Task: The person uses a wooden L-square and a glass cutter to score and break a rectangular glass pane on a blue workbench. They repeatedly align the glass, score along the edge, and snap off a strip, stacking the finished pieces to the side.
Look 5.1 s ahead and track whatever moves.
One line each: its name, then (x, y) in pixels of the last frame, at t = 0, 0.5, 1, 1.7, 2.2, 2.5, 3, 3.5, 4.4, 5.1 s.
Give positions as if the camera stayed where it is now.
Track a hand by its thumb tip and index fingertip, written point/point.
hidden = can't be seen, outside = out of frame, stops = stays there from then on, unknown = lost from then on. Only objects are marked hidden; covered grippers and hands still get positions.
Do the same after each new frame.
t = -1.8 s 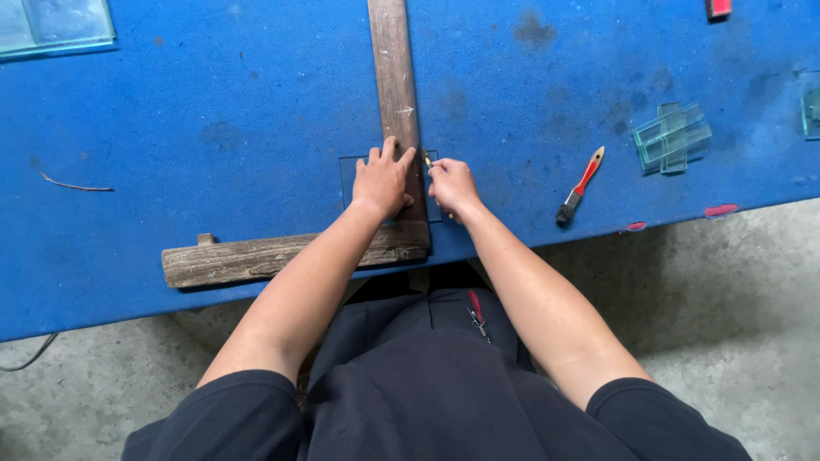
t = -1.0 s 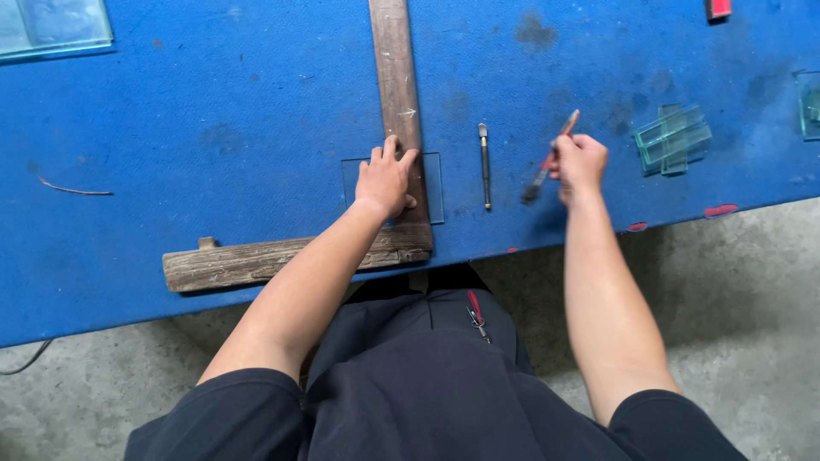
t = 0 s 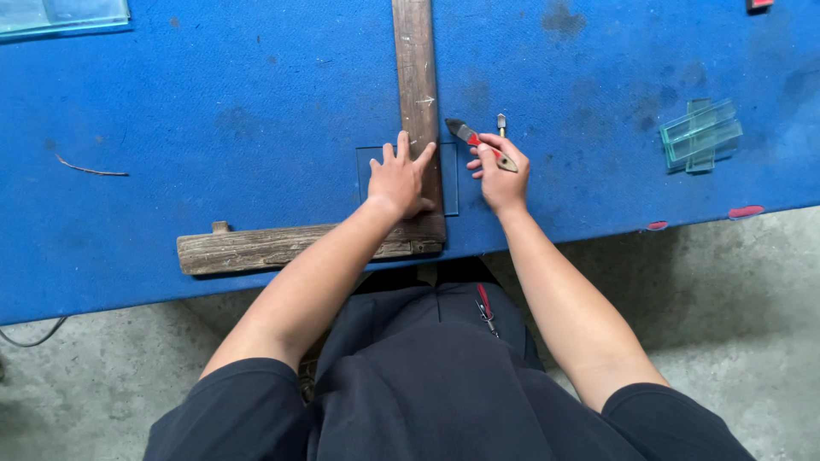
pen-shaped glass cutter: (502, 136) (502, 136) (502, 136) (502, 136) (502, 136) (487, 164) (446, 186) (445, 178) (450, 179) (449, 201)
red-handled paintbrush: (480, 145) (481, 157) (473, 177) (584, 140) (542, 146) (542, 153) stops
left hand: (433, 212)/(432, 145) (429, 214)/(426, 141) (431, 212)/(429, 140) (431, 212)/(427, 140) (430, 212)/(425, 139) (428, 211)/(425, 139) (429, 211)/(425, 139) (421, 175)/(431, 141) stops
right hand: (480, 145)/(480, 136) (486, 153)/(482, 151) (471, 175)/(467, 170) (572, 158)/(563, 148) (514, 161)/(519, 157) (481, 155)/(484, 158) (448, 166)/(443, 153) (447, 158)/(442, 150) (447, 158)/(439, 152) (447, 183)/(440, 177)

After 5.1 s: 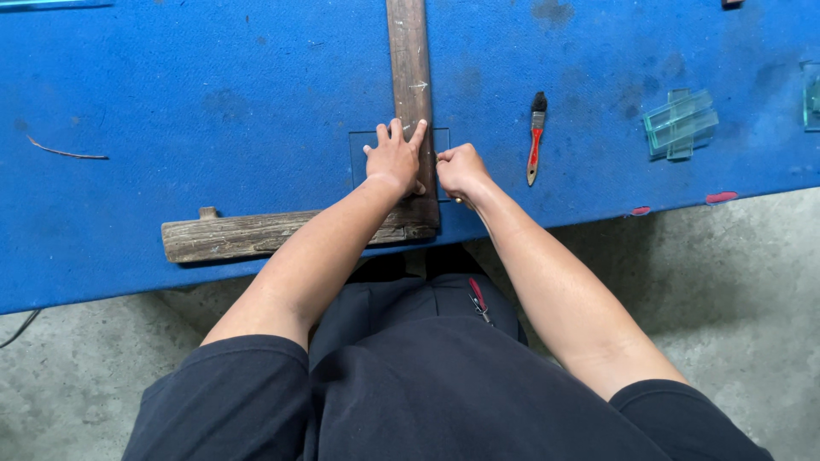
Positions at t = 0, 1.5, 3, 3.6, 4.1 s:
wooden L-square: (413, 95) (410, 91) (298, 98) stops
pen-shaped glass cutter: (448, 178) (562, 175) (580, 167) stops
red-handled paintbrush: (536, 138) (536, 138) (457, 233) (450, 233) (449, 232)
left hand: (415, 155)/(427, 123) (379, 254)/(393, 192) (402, 208)/(410, 123) (405, 206)/(410, 133) (406, 206)/(412, 135)
right hand: (441, 166)/(434, 161) (553, 172)/(558, 168) (449, 233)/(458, 228) (442, 230)/(451, 231) (442, 229)/(452, 232)

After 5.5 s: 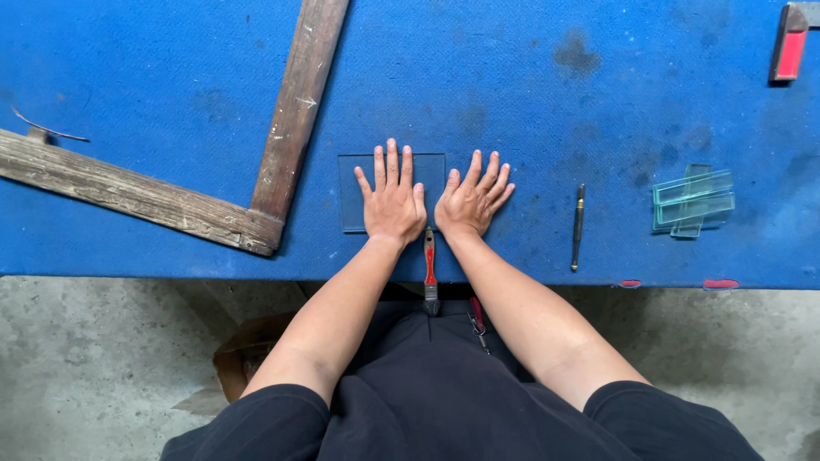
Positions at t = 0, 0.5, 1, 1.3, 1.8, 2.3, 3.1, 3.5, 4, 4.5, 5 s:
wooden L-square: (296, 110) (296, 110) (296, 110) (296, 110) (296, 110) (296, 110) (305, 107) (305, 105) (385, 127) (397, 123) (397, 127)
red-handled paintbrush: (430, 271) (430, 271) (430, 271) (430, 271) (430, 271) (430, 271) (508, 253) (497, 227) stops
rectangular glass pane: hidden (393, 195) (393, 193) (389, 196) (389, 194) (389, 194) (391, 190) (388, 188) (417, 189) (390, 181) (391, 185)
narrow glass strip: hidden (438, 194) (438, 197) (522, 205) (698, 221) (705, 220) (651, 226) stops
right hand: (455, 172)/(479, 152) (429, 200)/(456, 144) (441, 238)/(419, 158) (451, 233)/(432, 154) (657, 223)/(768, 194) (664, 211)/(774, 182) (508, 241)/(518, 227) (425, 217)/(433, 152) (433, 234)/(430, 148) (435, 198)/(439, 171) (384, 270)/(392, 233)

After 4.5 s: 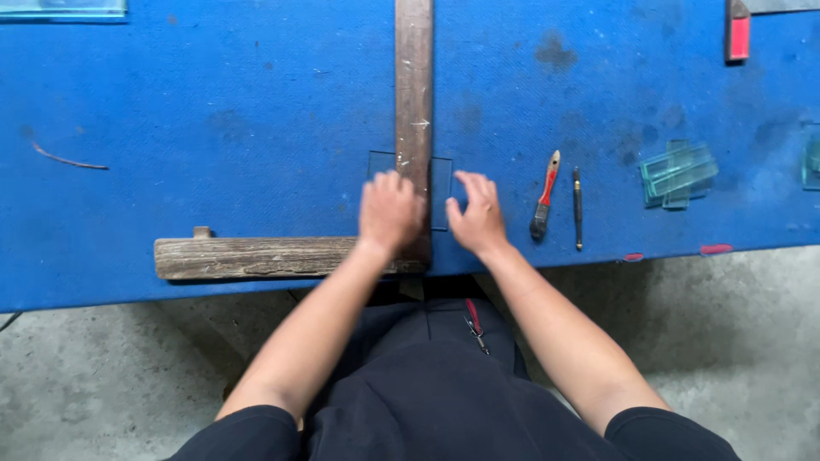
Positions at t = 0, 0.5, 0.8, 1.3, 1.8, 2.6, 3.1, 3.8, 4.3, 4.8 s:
rectangular glass pane: (409, 191) (407, 196) (410, 196) (409, 201) (402, 206) (398, 204) (398, 204) (402, 202) stops
left hand: (420, 204)/(406, 191) (402, 207)/(388, 162) (397, 263)/(394, 169) (390, 269)/(404, 172) (389, 270)/(406, 172) (362, 275)/(357, 229) (361, 275)/(358, 231) (370, 219)/(361, 195) (363, 219)/(364, 195) (362, 221)/(366, 196)
right hand: (452, 203)/(454, 176) (409, 280)/(413, 242) (448, 252)/(471, 205) (453, 261)/(462, 216) (458, 249)/(472, 218) (439, 242)/(444, 222) (439, 240)/(446, 223) (449, 210)/(448, 195) (453, 208)/(452, 207) (463, 200)/(449, 201)

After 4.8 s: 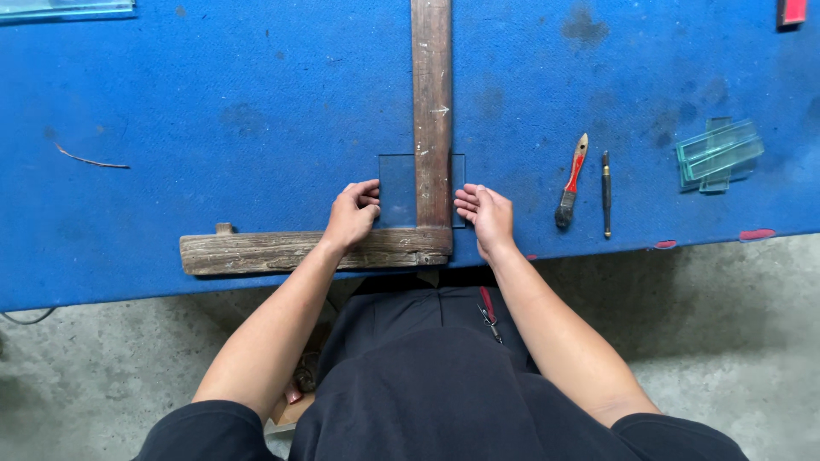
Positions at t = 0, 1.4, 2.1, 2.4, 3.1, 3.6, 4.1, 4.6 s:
pen-shaped glass cutter: (606, 193) (606, 193) (606, 193) (606, 193) (625, 188) (555, 203) (479, 189) (470, 189)
red-handled paintbrush: (573, 181) (565, 176) (490, 179) (492, 212) (563, 116) stops
left hand: (375, 211)/(378, 184) (434, 228)/(437, 175) (435, 231)/(439, 170) (438, 231)/(441, 170) (437, 234)/(439, 172) (440, 231)/(443, 170) (440, 229)/(448, 167) (442, 220)/(452, 170)
right hand: (479, 186)/(464, 187) (561, 177)/(582, 158) (478, 175)/(480, 170) (482, 209)/(479, 206) (610, 157)/(619, 156) (565, 184)/(556, 180) (471, 183)/(469, 170) (460, 174)/(463, 164)

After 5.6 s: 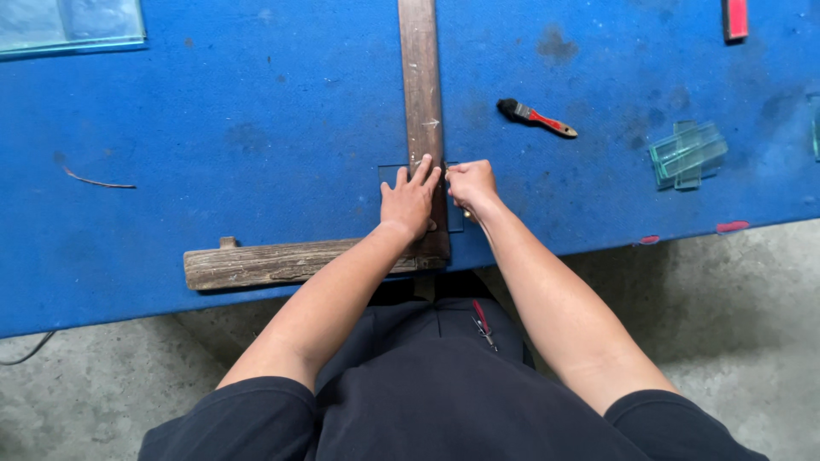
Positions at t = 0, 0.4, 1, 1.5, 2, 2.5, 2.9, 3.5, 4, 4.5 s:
wooden L-square: (424, 132) (424, 132) (424, 132) (421, 140) (334, 139) stops
pen-shaped glass cutter: (456, 192) (459, 214) (466, 259) (524, 217) (542, 210) stops
red-handled paintbrush: (537, 118) (537, 118) (537, 118) (537, 118) (529, 126) (496, 224) (481, 271) (462, 251) stops
rectangular glass pane: (420, 199) (420, 199) (420, 199) (420, 199) (420, 199) (420, 209) (425, 198) (427, 185) (424, 182) (418, 188)
left hand: (427, 212)/(440, 172) (428, 215)/(437, 171) (433, 235)/(438, 172) (415, 300)/(418, 222) (284, 278)/(303, 226) (418, 253)/(439, 172) (426, 236)/(435, 153) (429, 227)/(441, 148) (430, 178)/(404, 147) (429, 184)/(404, 152)
right hand: (450, 177)/(447, 171) (449, 194)/(448, 188) (456, 241)/(455, 235) (511, 210)/(515, 200) (518, 141)/(540, 111) (487, 236)/(499, 217) (477, 275)/(481, 269) (455, 255)/(464, 252) (480, 177)/(486, 166) (467, 164)/(482, 144)

